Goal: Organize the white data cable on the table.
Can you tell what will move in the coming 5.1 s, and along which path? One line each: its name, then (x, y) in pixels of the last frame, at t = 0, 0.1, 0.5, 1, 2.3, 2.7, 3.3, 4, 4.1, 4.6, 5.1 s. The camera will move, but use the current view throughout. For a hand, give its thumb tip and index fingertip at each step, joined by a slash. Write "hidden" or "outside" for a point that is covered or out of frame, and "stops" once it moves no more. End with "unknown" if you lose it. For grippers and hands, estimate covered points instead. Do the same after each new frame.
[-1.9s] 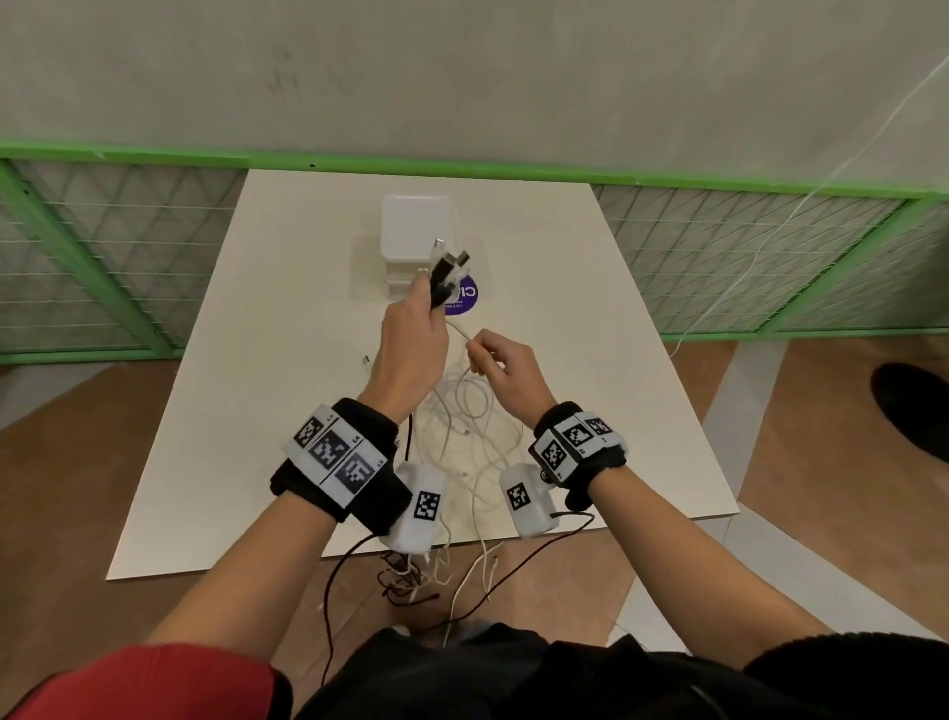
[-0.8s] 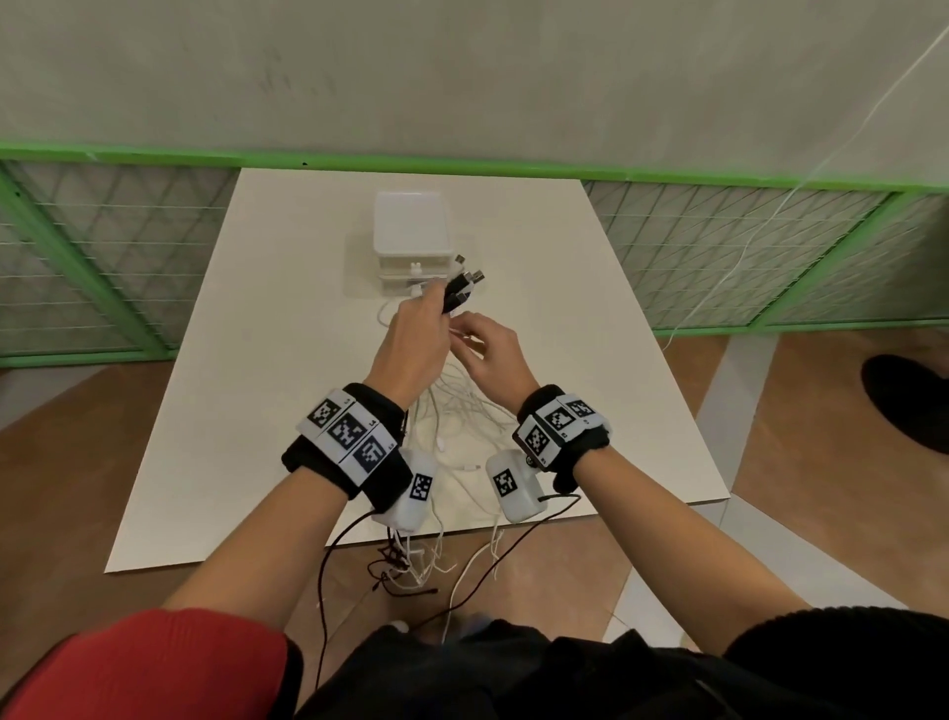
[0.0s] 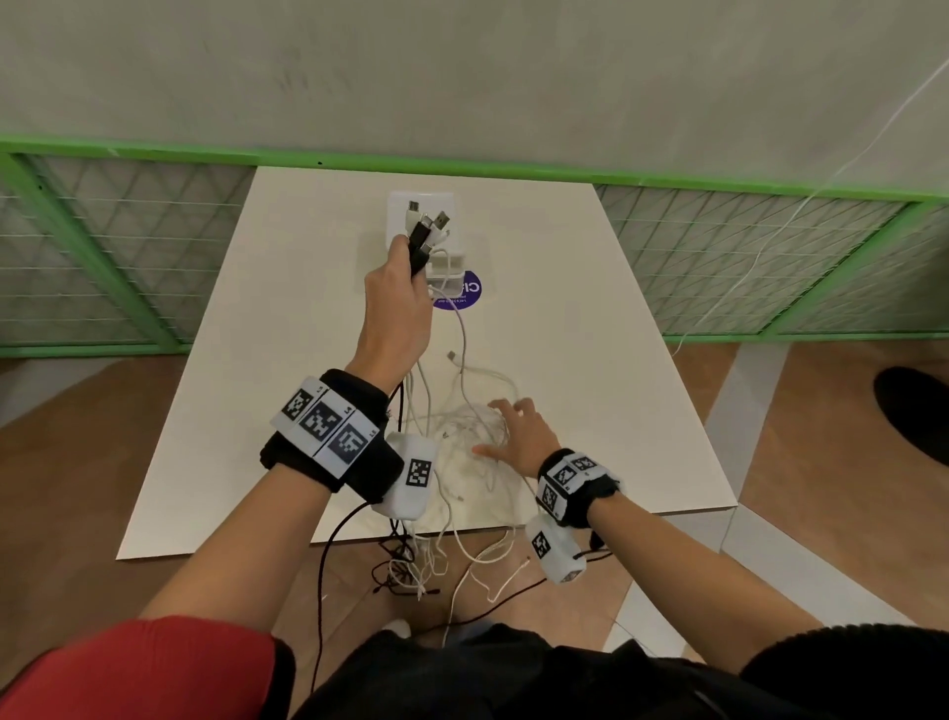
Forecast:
bundle of black and white cables: (409, 393) (410, 395) (396, 392) (400, 391) (439, 422) (444, 429) (432, 413) (399, 378) (403, 378) (408, 383) (427, 392)
white data cable: (472, 423) (473, 426) (472, 399) (462, 339) (471, 371) (483, 381) (469, 360) (456, 342) (457, 342) (461, 345) (473, 346)
left hand: (417, 257)/(421, 256) (418, 255)/(422, 253) (397, 259)/(402, 261) (397, 250)/(403, 251) (472, 330)/(476, 328) (486, 342)/(492, 337) (448, 323)/(452, 327) (402, 253)/(408, 258) (414, 253)/(418, 262) (400, 265)/(405, 253) (445, 310)/(449, 312)
right hand: (475, 449)/(494, 409) (480, 449)/(497, 427) (482, 405)/(492, 405) (464, 328)/(471, 311) (472, 340)/(472, 357) (483, 348)/(479, 363) (464, 340)/(460, 337) (478, 348)/(473, 352) (476, 344)/(475, 349) (467, 350)/(472, 347) (463, 334)/(469, 333)

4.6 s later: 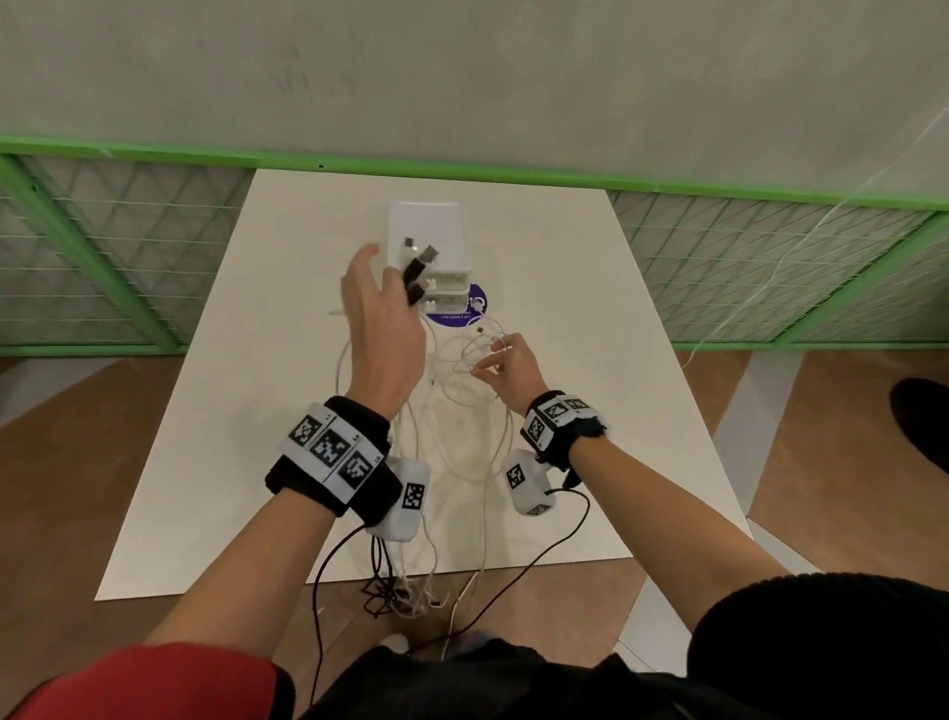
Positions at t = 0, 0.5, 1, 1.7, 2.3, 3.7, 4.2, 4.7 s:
bundle of black and white cables: (405, 423) (427, 426) (414, 424) (407, 406) (417, 400) (414, 393) (408, 396) (430, 446)
white data cable: (464, 368) (477, 371) (465, 362) (455, 377) (468, 371) (484, 368) (483, 368) (475, 384)
left hand: (398, 296)/(404, 282) (447, 338)/(452, 340) (420, 307)/(425, 301) (420, 259)/(426, 276) (435, 280)/(440, 303) (415, 263)/(427, 286) (394, 250)/(412, 274) (452, 325)/(455, 309)
right hand: (470, 375)/(475, 371) (466, 361)/(473, 359) (481, 378)/(489, 377) (448, 332)/(442, 327) (471, 382)/(456, 350) (466, 436)/(471, 410) (478, 405)/(479, 405) (463, 363)/(455, 369)

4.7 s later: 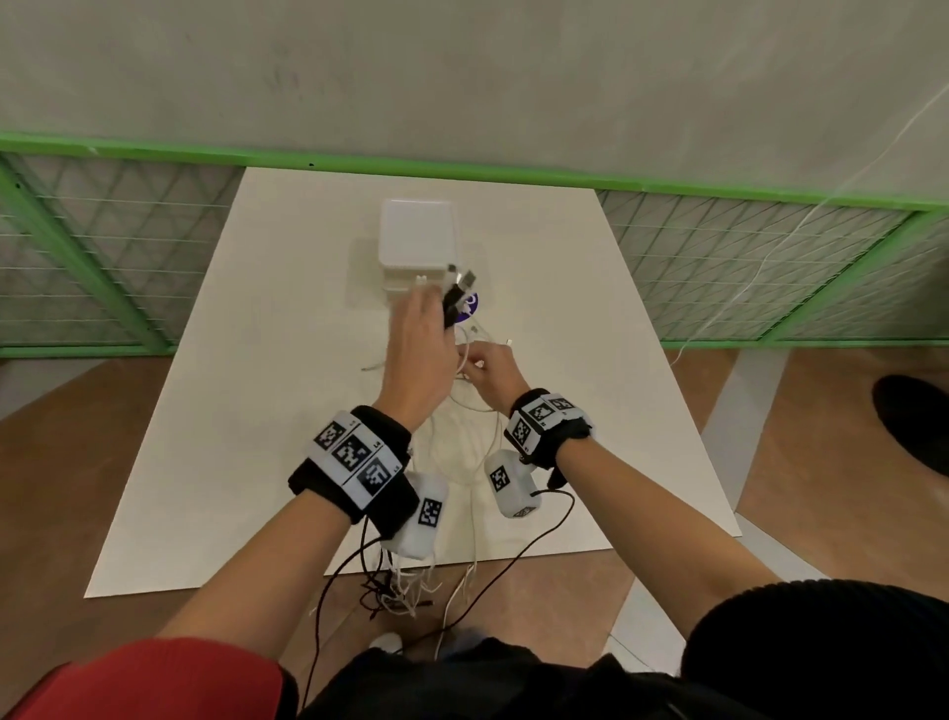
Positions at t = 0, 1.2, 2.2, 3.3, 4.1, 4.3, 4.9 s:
bundle of black and white cables: (421, 438) (401, 418) (379, 400) (384, 402) (368, 452) (361, 459) (384, 473)
white data cable: (466, 379) (444, 358) (451, 360) (447, 357) (456, 399) stops
left hand: (442, 319)/(445, 303) (392, 294)/(397, 296) (371, 261)/(380, 271) (397, 263)/(407, 289) (350, 243)/(367, 264) (354, 239)/(362, 290) (384, 265)/(385, 322)
right hand: (453, 358)/(446, 363) (469, 350)/(458, 337) (501, 355)/(503, 370) (501, 303)/(488, 279) (429, 510)/(427, 527) (471, 508)/(459, 505) (427, 535)/(422, 533)

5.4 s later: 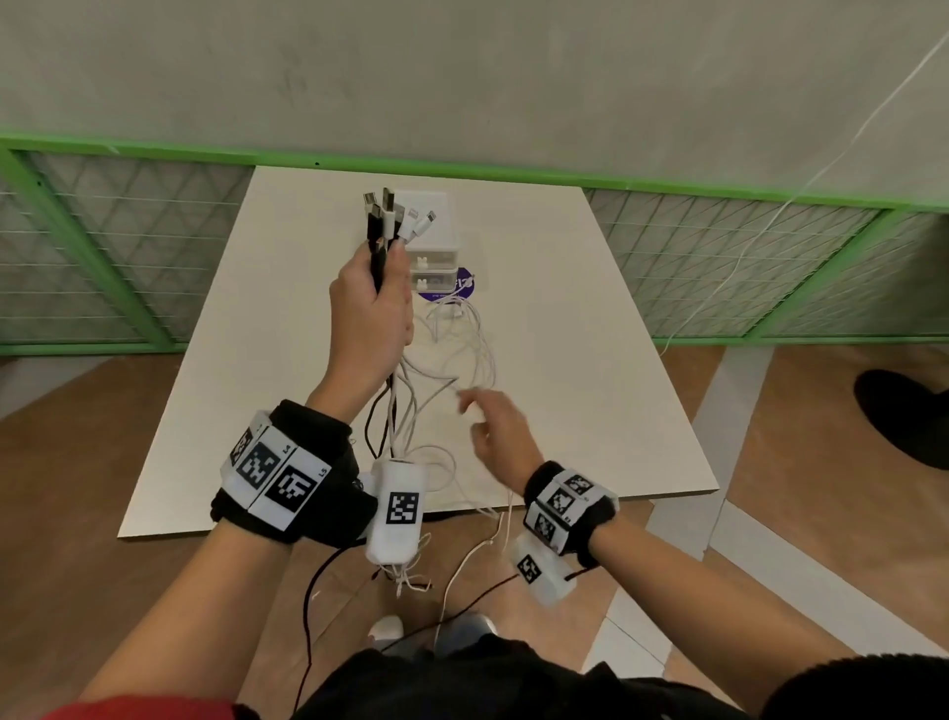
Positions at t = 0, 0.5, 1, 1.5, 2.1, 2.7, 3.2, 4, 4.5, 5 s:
bundle of black and white cables: (396, 401) (412, 420) (364, 386) (390, 467) (384, 453) (400, 429) (419, 402) (424, 400) (412, 378) (394, 381)
white data cable: (460, 353) (465, 364) (461, 358) (459, 392) (460, 366) (461, 362) (453, 348) (457, 365) stops
left hand: (398, 238)/(400, 278) (426, 253)/(433, 284) (343, 193)/(354, 231) (437, 328)/(436, 359) (402, 315)/(404, 345) (423, 301)/(425, 328) (413, 293)/(426, 300) (439, 283)/(452, 302) (409, 244)/(424, 268) (410, 270)/(409, 290)
right hand: (480, 430)/(459, 410) (436, 492)/(434, 458) (405, 506)/(392, 509) (464, 410)/(458, 410) (482, 444)/(483, 435) (479, 418)/(492, 422) (452, 369)/(455, 380) (448, 317)/(432, 314) (445, 430)/(462, 409) (462, 351)/(456, 327)

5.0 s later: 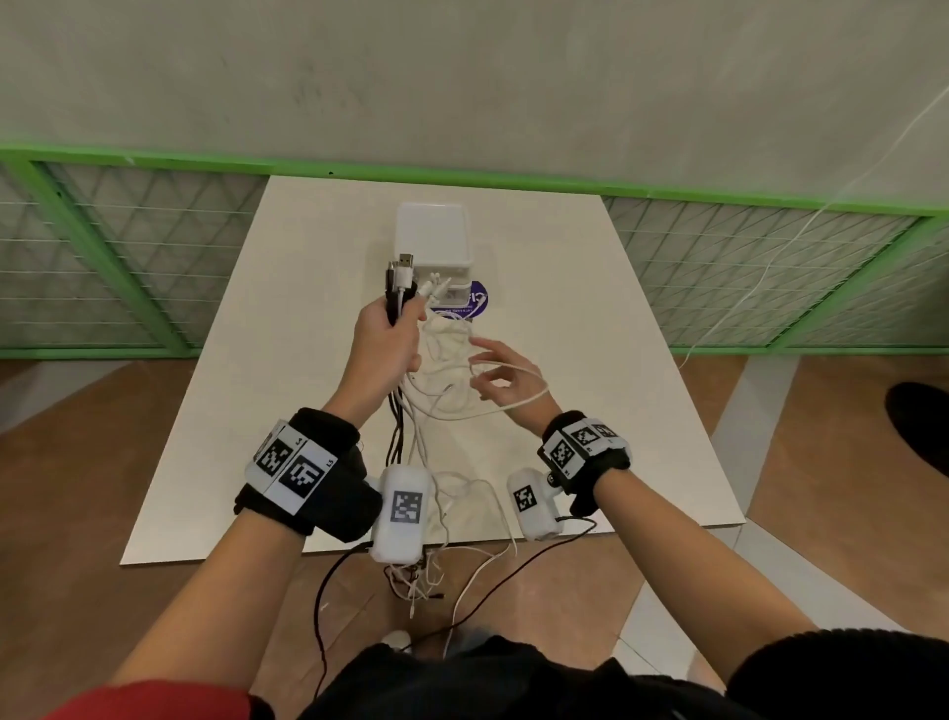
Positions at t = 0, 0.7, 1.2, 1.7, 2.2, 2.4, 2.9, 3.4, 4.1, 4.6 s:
bundle of black and white cables: (402, 416) (419, 429) (382, 388) (402, 400) (392, 410) (392, 417) (402, 477) (426, 488) (446, 494) (440, 478)
white data cable: (467, 393) (487, 385) (458, 350) (473, 356) (477, 365) (475, 375) (490, 466) (484, 446) (482, 426) (482, 426)
left hand: (421, 297)/(419, 320) (471, 331)/(470, 336) (382, 244)/(382, 247) (429, 279)/(427, 307) (403, 265)/(409, 290) (401, 264)/(407, 293) (479, 400)/(463, 417) (467, 339)/(455, 372) (474, 368)/(468, 403) (449, 358)/(448, 382)
right hand: (474, 376)/(468, 350) (493, 343)/(505, 312) (485, 387)/(481, 401) (501, 328)/(484, 332) (542, 316)/(515, 322) (532, 327)/(510, 344) (519, 369)/(492, 363) (490, 483)/(496, 500) (429, 486)/(426, 507) (495, 429)/(471, 409)

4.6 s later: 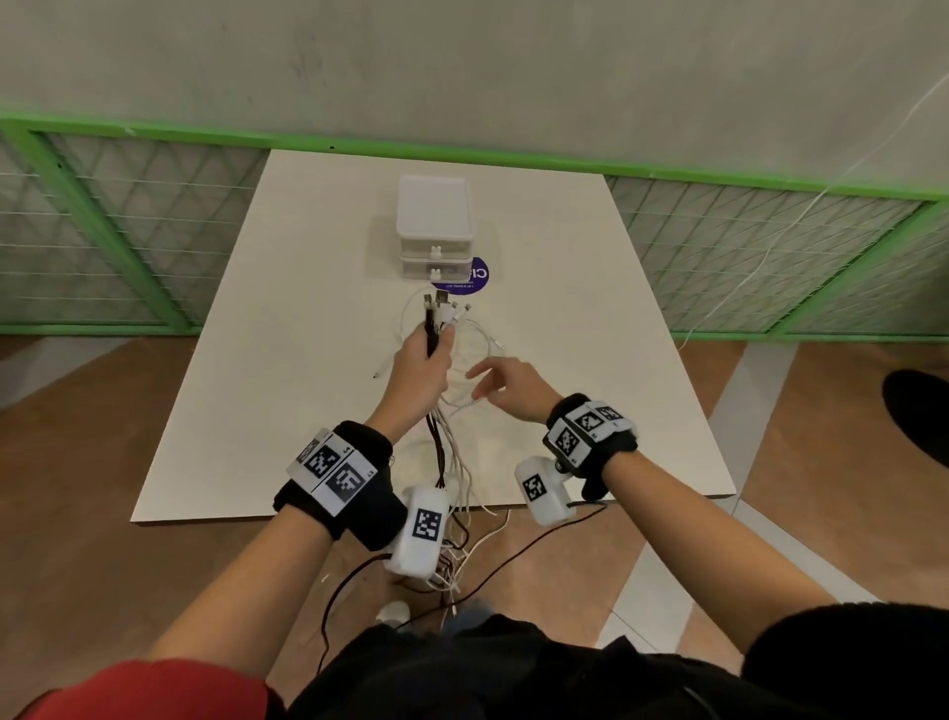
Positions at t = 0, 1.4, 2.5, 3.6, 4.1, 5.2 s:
bundle of black and white cables: (440, 438) (416, 394) (431, 386) (393, 383) (403, 384) (396, 483)
white data cable: (469, 364) (445, 343) (465, 315) (475, 351) (519, 302) (480, 504)
left hand: (450, 323)/(449, 345) (412, 289)/(406, 312) (472, 292)/(469, 320) (384, 252)/(397, 272) (396, 247)/(409, 274) (441, 369)/(442, 396)
right hand: (494, 397)/(471, 379) (476, 387)/(480, 376) (492, 264)/(503, 253) (507, 265)/(494, 282) (542, 239)/(545, 275) (489, 412)/(497, 450)

